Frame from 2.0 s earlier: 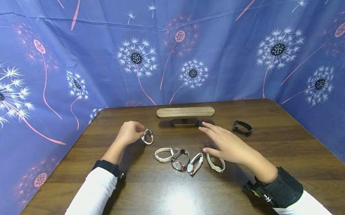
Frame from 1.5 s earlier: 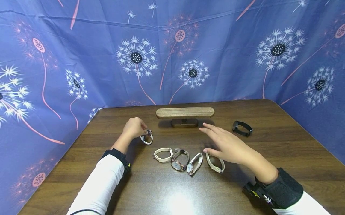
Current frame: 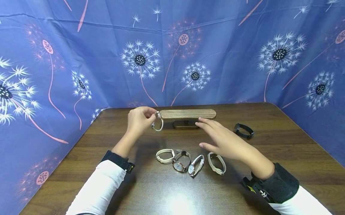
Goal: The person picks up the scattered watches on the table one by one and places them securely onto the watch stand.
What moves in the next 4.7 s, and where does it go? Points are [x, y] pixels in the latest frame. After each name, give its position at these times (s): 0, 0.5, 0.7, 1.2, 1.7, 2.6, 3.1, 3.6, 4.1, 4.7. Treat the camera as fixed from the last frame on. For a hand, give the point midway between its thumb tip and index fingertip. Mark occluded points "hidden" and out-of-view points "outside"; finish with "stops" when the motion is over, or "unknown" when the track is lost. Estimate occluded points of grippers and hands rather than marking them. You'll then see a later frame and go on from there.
white watch with rose gold case: [158, 121] [174, 119] [177, 121] [181, 124] [184, 124] [182, 127] [177, 121] [157, 114] [153, 113] [159, 114]
left hand: [157, 114] [173, 112] [176, 113] [181, 118] [183, 124] [187, 129] [181, 123] [160, 115] [156, 113] [163, 115]
right hand: [202, 134] [190, 123] [186, 123] [183, 128] [187, 127] [188, 128] [194, 121] [212, 113] [214, 113] [211, 114]

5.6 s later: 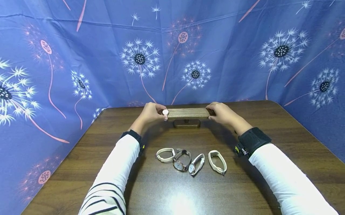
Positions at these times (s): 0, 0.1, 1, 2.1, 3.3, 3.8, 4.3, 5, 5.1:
white watch with rose gold case: [165, 113] [167, 114] [181, 112] stops
cream watch with cream dial: [166, 155] [166, 155] [166, 155] [166, 155] [166, 155] [166, 155] [168, 154] [175, 130] [177, 126]
left hand: [169, 114] [171, 114] [186, 114] [189, 114] [173, 137] [173, 158] [170, 157] [177, 133] [179, 130]
right hand: [211, 113] [211, 113] [211, 113] [212, 113] [214, 118] [211, 121] [211, 122] [208, 118] [208, 117]

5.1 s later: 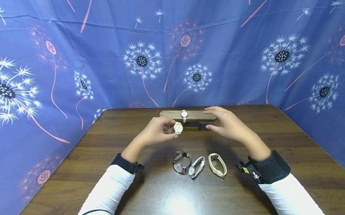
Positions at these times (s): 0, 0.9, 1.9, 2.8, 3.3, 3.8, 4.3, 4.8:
cream watch with cream dial: [178, 128] [190, 130] [191, 127] [189, 132] [193, 129] [192, 130] [190, 130] [172, 117]
left hand: [180, 132] [193, 132] [187, 128] [191, 127] [193, 129] [195, 130] [195, 132] [176, 118]
right hand: [209, 119] [194, 131] [197, 129] [192, 134] [197, 129] [197, 129] [197, 130] [215, 118]

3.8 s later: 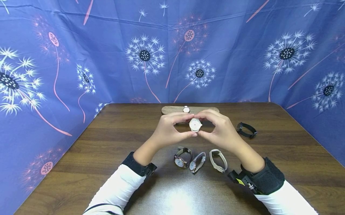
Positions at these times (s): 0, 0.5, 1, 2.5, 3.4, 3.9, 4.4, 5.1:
cream watch with cream dial: [195, 125] [194, 126] [176, 112] [164, 110] [167, 111] [168, 111] [171, 111] [177, 111]
left hand: [198, 126] [198, 128] [179, 114] [166, 110] [169, 111] [171, 111] [175, 111] [181, 111]
right hand: [200, 125] [200, 126] [218, 114] stops

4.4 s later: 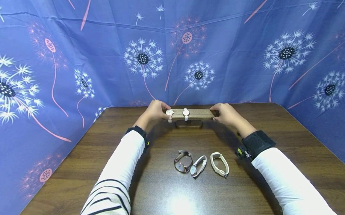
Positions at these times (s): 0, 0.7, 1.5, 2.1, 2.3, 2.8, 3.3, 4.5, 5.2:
cream watch with cream dial: [169, 114] [175, 114] [180, 114] stops
black watch: [248, 133] [248, 133] [248, 133] [248, 133] [248, 133] [248, 133] [243, 130] [204, 116] [198, 117]
left hand: [174, 114] [180, 114] [184, 115] [174, 113] [170, 118] [172, 126] [174, 128] [199, 119] [200, 117]
right hand: [216, 114] [216, 114] [216, 114] [231, 112] [240, 115] [244, 125] [246, 130] [210, 116] [206, 117]

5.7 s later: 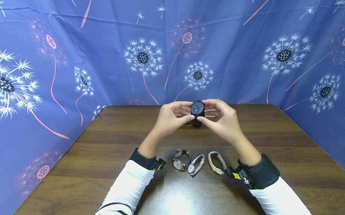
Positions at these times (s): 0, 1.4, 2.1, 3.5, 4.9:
black watch: [197, 110] [193, 111] [191, 107] [215, 108] [215, 112]
left hand: [197, 111] [191, 109] [195, 107] [185, 110] [166, 112]
right hand: [205, 111] [201, 114] [200, 113] [221, 108] [220, 112]

